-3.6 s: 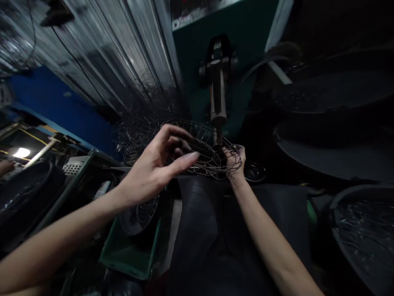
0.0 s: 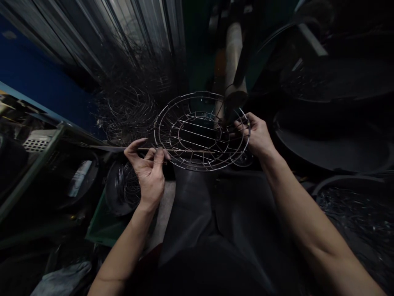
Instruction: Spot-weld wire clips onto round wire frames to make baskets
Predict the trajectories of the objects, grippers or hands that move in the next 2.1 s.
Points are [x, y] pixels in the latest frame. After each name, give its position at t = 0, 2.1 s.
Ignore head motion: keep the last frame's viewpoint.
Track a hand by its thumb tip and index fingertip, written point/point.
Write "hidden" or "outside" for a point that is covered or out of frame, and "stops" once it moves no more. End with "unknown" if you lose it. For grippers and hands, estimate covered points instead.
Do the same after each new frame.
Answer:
left hand: [164, 148]/[146, 143] [178, 151]/[159, 145]

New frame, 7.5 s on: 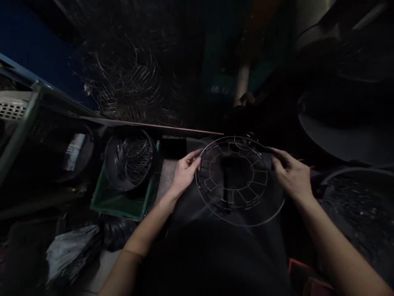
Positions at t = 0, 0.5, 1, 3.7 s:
round wire basket frame: [239, 178] [238, 179] [226, 173] [230, 173]
left hand: [200, 156]/[203, 149] [198, 162]/[202, 154] [193, 162]/[195, 154] [200, 151]/[208, 144]

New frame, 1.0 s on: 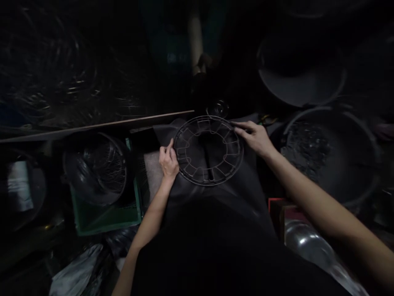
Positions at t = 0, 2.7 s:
left hand: [174, 150]/[173, 141] [175, 140]/[182, 129]
right hand: [239, 129]/[236, 123] [247, 136]/[241, 130]

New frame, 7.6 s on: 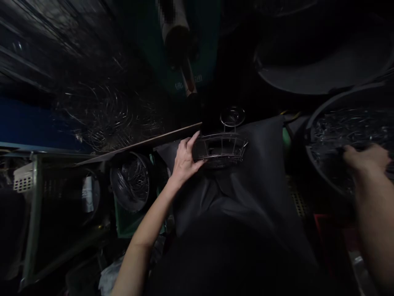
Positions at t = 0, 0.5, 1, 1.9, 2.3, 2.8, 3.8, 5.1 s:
round wire basket frame: [220, 150] [225, 147] [226, 152] [214, 121] [213, 117] [213, 110] [209, 104] [223, 141]
small bent wire clip: hidden hidden [247, 152] [213, 121] [211, 119] [210, 112] hidden hidden
left hand: [209, 159]/[195, 132] [211, 158]/[209, 132] [205, 159]/[212, 137] [195, 138]/[202, 118] [195, 132]/[202, 114] [194, 127]/[201, 109] [193, 123]/[192, 104] [206, 152]/[193, 126]

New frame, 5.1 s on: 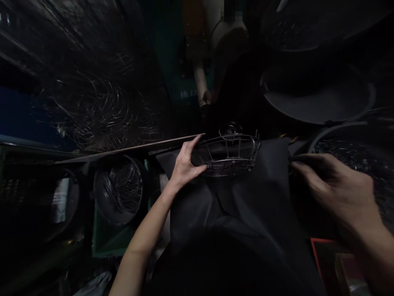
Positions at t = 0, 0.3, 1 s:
round wire basket frame: [227, 155] [225, 139] [221, 130]
small bent wire clip: hidden [232, 141] [220, 131]
left hand: [207, 163]/[198, 136] [205, 151]/[212, 130] [204, 145]/[211, 127]

